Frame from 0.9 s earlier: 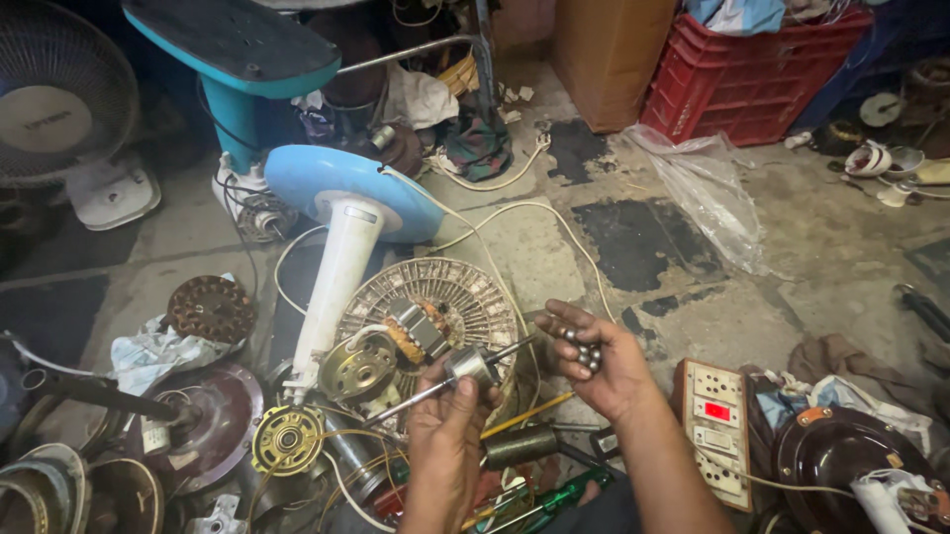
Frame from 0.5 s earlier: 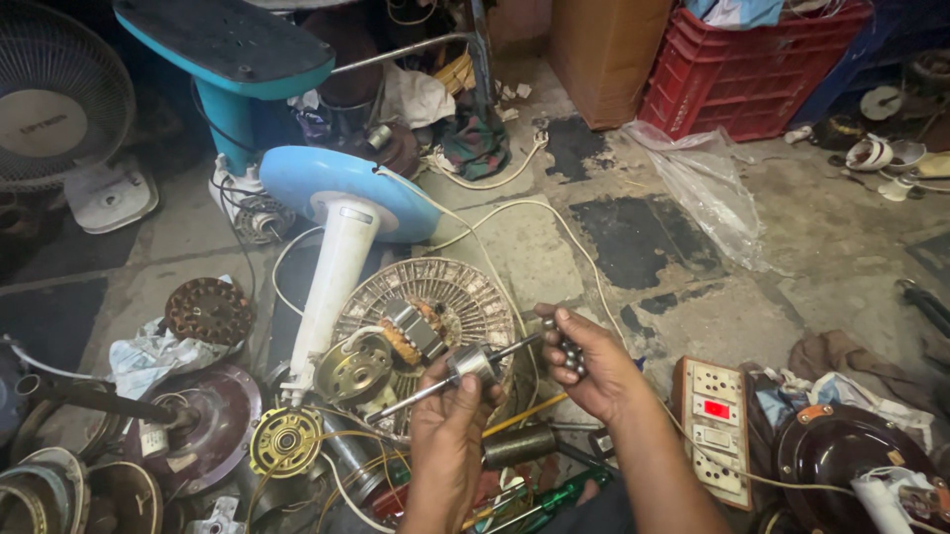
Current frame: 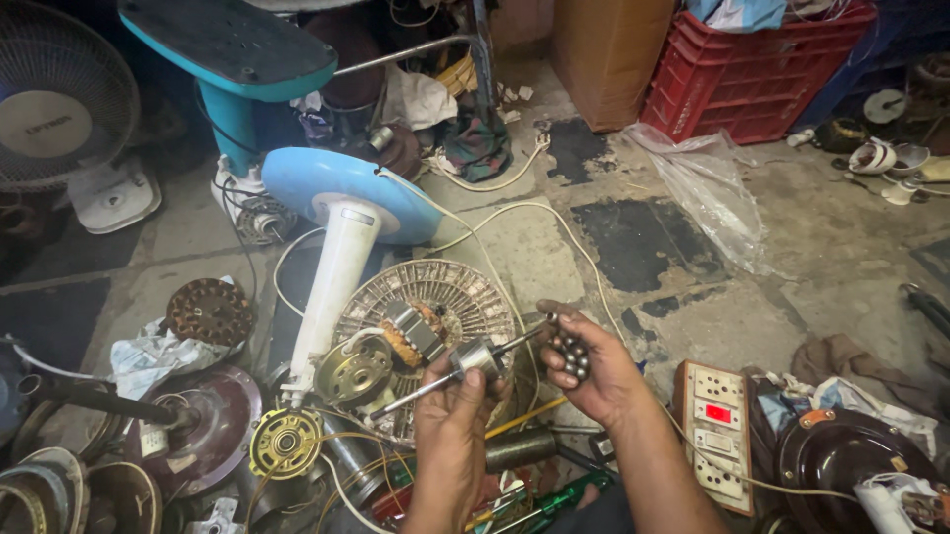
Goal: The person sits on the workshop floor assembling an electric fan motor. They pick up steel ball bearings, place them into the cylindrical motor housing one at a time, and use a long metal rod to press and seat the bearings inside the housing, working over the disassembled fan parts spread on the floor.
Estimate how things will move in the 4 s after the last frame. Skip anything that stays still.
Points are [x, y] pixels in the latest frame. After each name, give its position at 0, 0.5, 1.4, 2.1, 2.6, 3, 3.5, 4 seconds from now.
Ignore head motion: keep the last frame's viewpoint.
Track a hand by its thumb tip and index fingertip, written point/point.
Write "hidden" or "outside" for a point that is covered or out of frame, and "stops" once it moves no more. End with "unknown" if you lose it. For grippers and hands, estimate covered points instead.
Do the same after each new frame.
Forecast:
handful of small steel bearings: [570, 355] [574, 369] hidden [599, 354] [578, 355] [574, 370] hidden hidden
right hand: [565, 320]/[547, 312] [554, 335]/[533, 326] [523, 354]/[519, 341] [586, 319]/[582, 313] [572, 315]/[551, 312] [553, 332]/[532, 326] [520, 358]/[509, 340] [520, 355]/[513, 342]

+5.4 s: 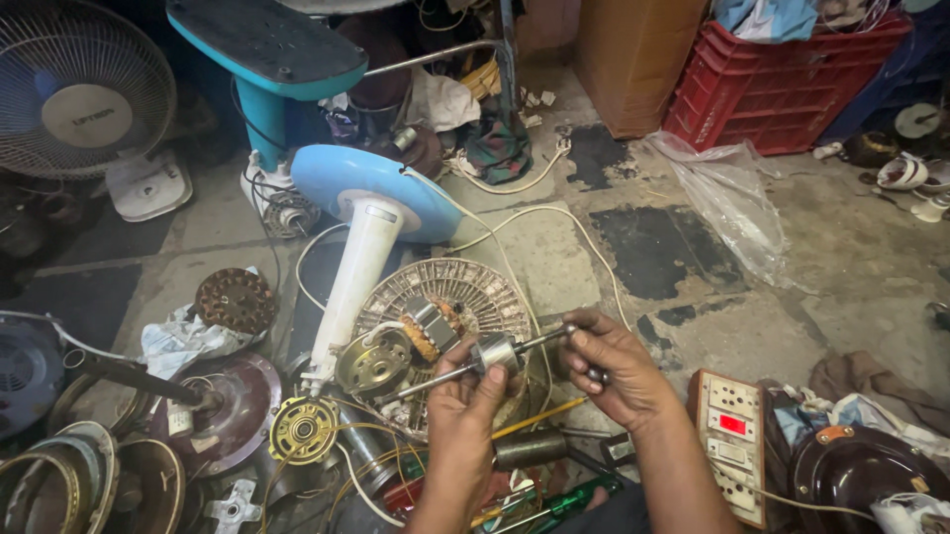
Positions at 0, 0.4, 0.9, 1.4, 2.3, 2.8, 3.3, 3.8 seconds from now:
left hand: [498, 369]/[479, 340] [495, 365]/[478, 337] [504, 372]/[491, 347] [481, 369]/[470, 349] [493, 372]/[477, 349] [492, 373]/[477, 348] [494, 375]/[483, 349] [470, 378]/[503, 373]
right hand: [577, 336]/[566, 323] [574, 333]/[564, 319] [542, 361]/[538, 343] [589, 322]/[587, 314] [583, 326]/[563, 316] [562, 350]/[553, 331] [541, 359]/[534, 345] [526, 378]/[522, 349]

